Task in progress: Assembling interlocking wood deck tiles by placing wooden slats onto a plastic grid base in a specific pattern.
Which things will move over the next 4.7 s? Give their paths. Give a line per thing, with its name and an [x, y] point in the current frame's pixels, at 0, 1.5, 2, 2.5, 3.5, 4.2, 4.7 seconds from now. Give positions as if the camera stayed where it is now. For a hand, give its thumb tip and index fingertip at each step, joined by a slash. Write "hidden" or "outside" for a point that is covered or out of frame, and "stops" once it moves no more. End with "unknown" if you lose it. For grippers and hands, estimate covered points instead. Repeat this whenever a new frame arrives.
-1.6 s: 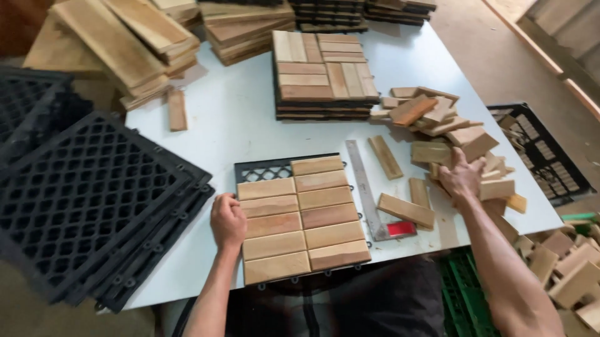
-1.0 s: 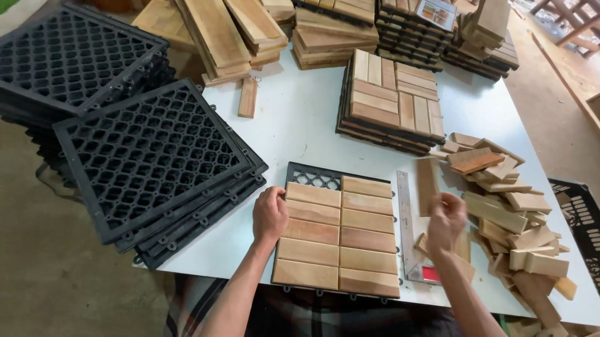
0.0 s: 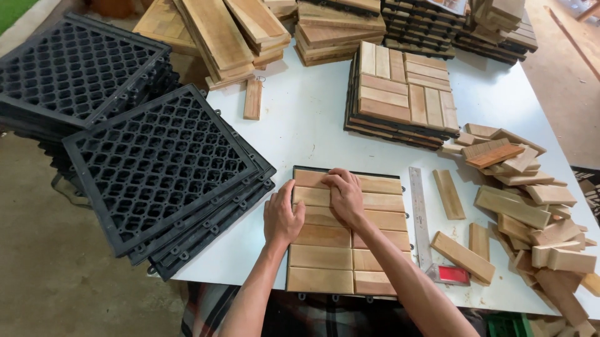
reddish tan wooden slat: [314, 179] [329, 182] stops
left hand: [302, 203]/[295, 183] [333, 245]/[323, 215] [352, 247]/[356, 226] [347, 250]/[341, 224] [298, 242]/[288, 222] [299, 227]/[294, 211] [307, 223]/[296, 205]
right hand: [334, 185]/[323, 182] [362, 267]/[371, 240] [353, 247]/[357, 225] [362, 247]/[371, 225] [364, 241]/[374, 221] [332, 231]/[345, 212] [339, 205]/[339, 198]

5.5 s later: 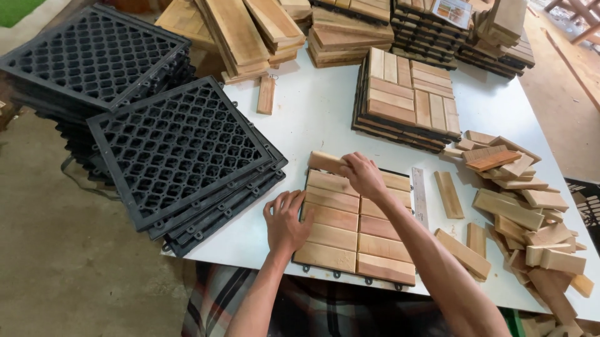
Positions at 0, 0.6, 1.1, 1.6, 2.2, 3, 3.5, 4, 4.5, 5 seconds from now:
reddish tan wooden slat: [331, 163] [326, 172] [323, 196] [330, 171] [324, 164] [329, 176] [332, 177] [346, 177] [344, 187] [344, 187]
pale wooden slat: [331, 183] [323, 178] [326, 187] [339, 171] [335, 163] [317, 175] [326, 183] stops
streaked wooden slat: [332, 199] [332, 199] [332, 201] [331, 202] [312, 175] [307, 174] [311, 180] stops
left hand: [312, 210]/[306, 195] [312, 210]/[305, 194] [313, 210]/[305, 200] [313, 209]/[304, 195] [311, 210]/[303, 188] [314, 206]/[304, 186] [314, 198]/[303, 179] [317, 198]/[302, 180] [325, 211]/[303, 181] [323, 209]/[301, 183]
right hand: [340, 170]/[341, 162] [330, 193]/[333, 171] [333, 219]/[330, 186] [319, 176]/[324, 179] [319, 168]/[326, 168] [309, 191]/[336, 179] [325, 189]/[340, 180] [331, 198]/[336, 188] [357, 210]/[353, 195] [337, 186]/[343, 169]

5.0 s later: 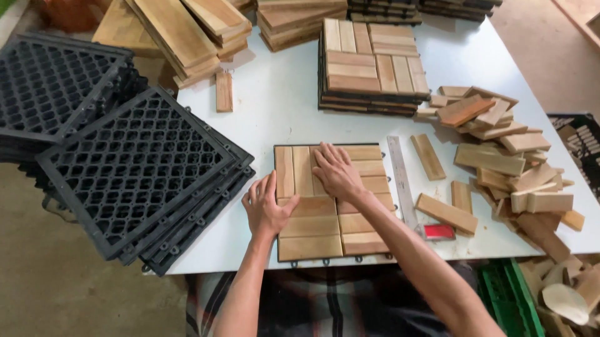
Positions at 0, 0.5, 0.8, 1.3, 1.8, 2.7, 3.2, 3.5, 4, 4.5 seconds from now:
yellowish wooden slat: [358, 223] [358, 223] [358, 223] [381, 226] [413, 223] [364, 246] [355, 241] [353, 240] [354, 237] [361, 241]
two-tone wooden slat: [366, 243] [366, 243] [366, 243] [373, 244] [378, 244] [322, 239] [314, 234] stops
dark reddish wooden slat: [349, 206] [349, 206] [349, 206] [349, 206] [349, 206] [349, 206] [370, 209] [370, 210] [392, 211] [400, 227]
left hand: [300, 196]/[275, 174] [290, 197]/[272, 180] [336, 254]/[326, 233] [352, 252]/[360, 242] [373, 264]/[370, 244] [340, 241]/[325, 226] [331, 236]/[317, 226] stops
right hand: [312, 170]/[315, 151] [384, 244]/[400, 218] [388, 254]/[403, 231] [390, 237]/[400, 219] [415, 219]/[418, 206] [372, 227]/[376, 207] [368, 222]/[381, 195] [368, 222]/[379, 200] [382, 224]/[397, 214] [383, 251]/[397, 231]

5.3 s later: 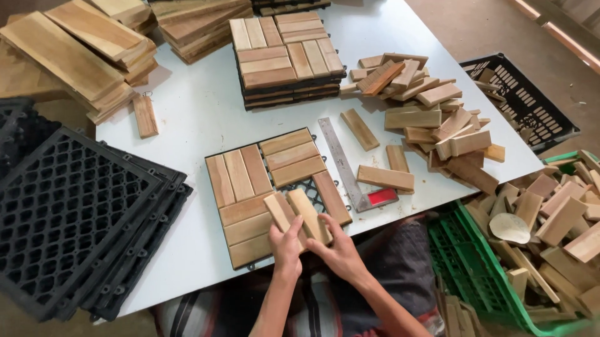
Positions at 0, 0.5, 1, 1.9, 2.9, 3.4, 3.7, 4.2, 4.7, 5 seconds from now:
black grid tile base with wooden slats: [276, 195] [276, 195] [276, 195] [276, 195] [276, 195] [276, 195] [276, 195] [281, 202] stops
yellowish wooden slat: [308, 216] [310, 203] [315, 232] stops
two-tone wooden slat: [282, 217] [282, 212] [299, 207] [298, 209] [296, 241] stops
left hand: [299, 216]/[290, 210] [286, 210]/[281, 203] [302, 215]/[286, 202] [292, 214]/[295, 200] [276, 234]/[276, 224] [256, 236]/[231, 217] [257, 235]/[233, 219] [332, 212]/[312, 190] [329, 209]/[311, 197] [319, 212]/[313, 198]
right hand: [308, 242]/[318, 216] [309, 226]/[327, 212] [308, 239]/[310, 223] [322, 221]/[331, 211] [325, 250]/[321, 232] [338, 229]/[341, 206] [354, 216]/[359, 193] [364, 220]/[372, 200] [363, 211]/[374, 197] [371, 210]/[381, 202]

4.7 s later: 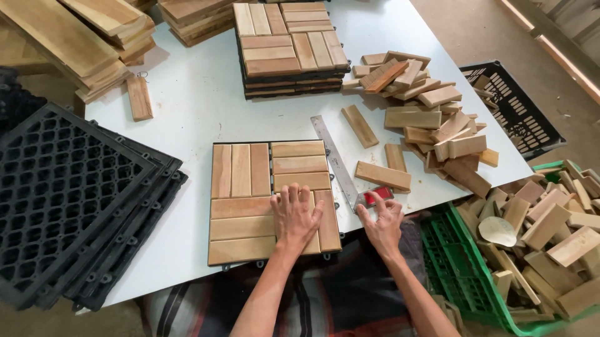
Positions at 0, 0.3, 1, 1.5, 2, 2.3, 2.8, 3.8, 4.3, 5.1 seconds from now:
metal try square with red handle: [340, 170] [340, 172] [345, 176] [349, 181] [347, 179] [349, 178] [348, 181] [337, 174] [337, 174] [355, 191]
left hand: [323, 204]/[306, 191] [313, 206]/[308, 191] [313, 207]/[311, 190] [312, 204]/[293, 181] [290, 180]/[274, 167] [289, 176]/[275, 162] [235, 193]/[223, 177] [228, 190]/[214, 183] [211, 197]/[211, 189] [318, 214]/[311, 195]
right hand: [357, 207]/[369, 194] [365, 207]/[375, 199] [357, 216]/[366, 199] [369, 226]/[375, 209] [380, 228]/[385, 214] [386, 216]/[408, 208] [369, 217]/[411, 209] [249, 190]/[256, 175] [345, 202]/[348, 191] [391, 220]/[381, 233]

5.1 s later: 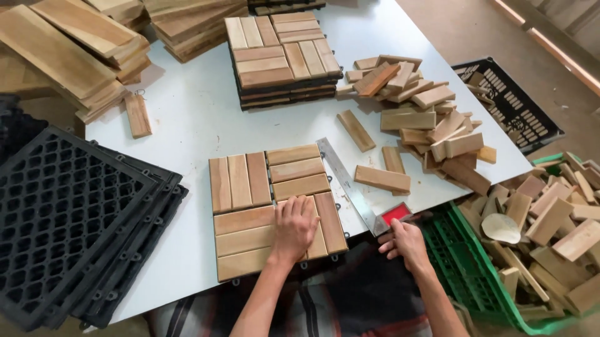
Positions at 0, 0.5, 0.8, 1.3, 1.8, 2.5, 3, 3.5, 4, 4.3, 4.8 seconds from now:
metal try square with red handle: [354, 195] [372, 206] [376, 190] [295, 183] [279, 198] [278, 197] [281, 196] [283, 195] [286, 196] [284, 196] [346, 168]
left hand: [319, 219]/[311, 200] [322, 215]/[313, 200] [322, 210]/[313, 198] [255, 200]/[217, 192] [217, 199]/[216, 201] [218, 199]/[216, 207] [218, 198]/[215, 205] [220, 197]/[215, 205] [214, 198]/[214, 205] [217, 199]/[213, 206] [207, 206]/[212, 211]
right hand: [393, 221]/[383, 234] [397, 231]/[405, 214] [406, 228]/[417, 208] [342, 194]/[344, 176] [329, 196]/[329, 189] [334, 196]/[334, 190] [333, 192]/[333, 186] [335, 191]/[336, 187] [334, 193]/[336, 186] [333, 193]/[336, 187] [383, 197]/[386, 189]

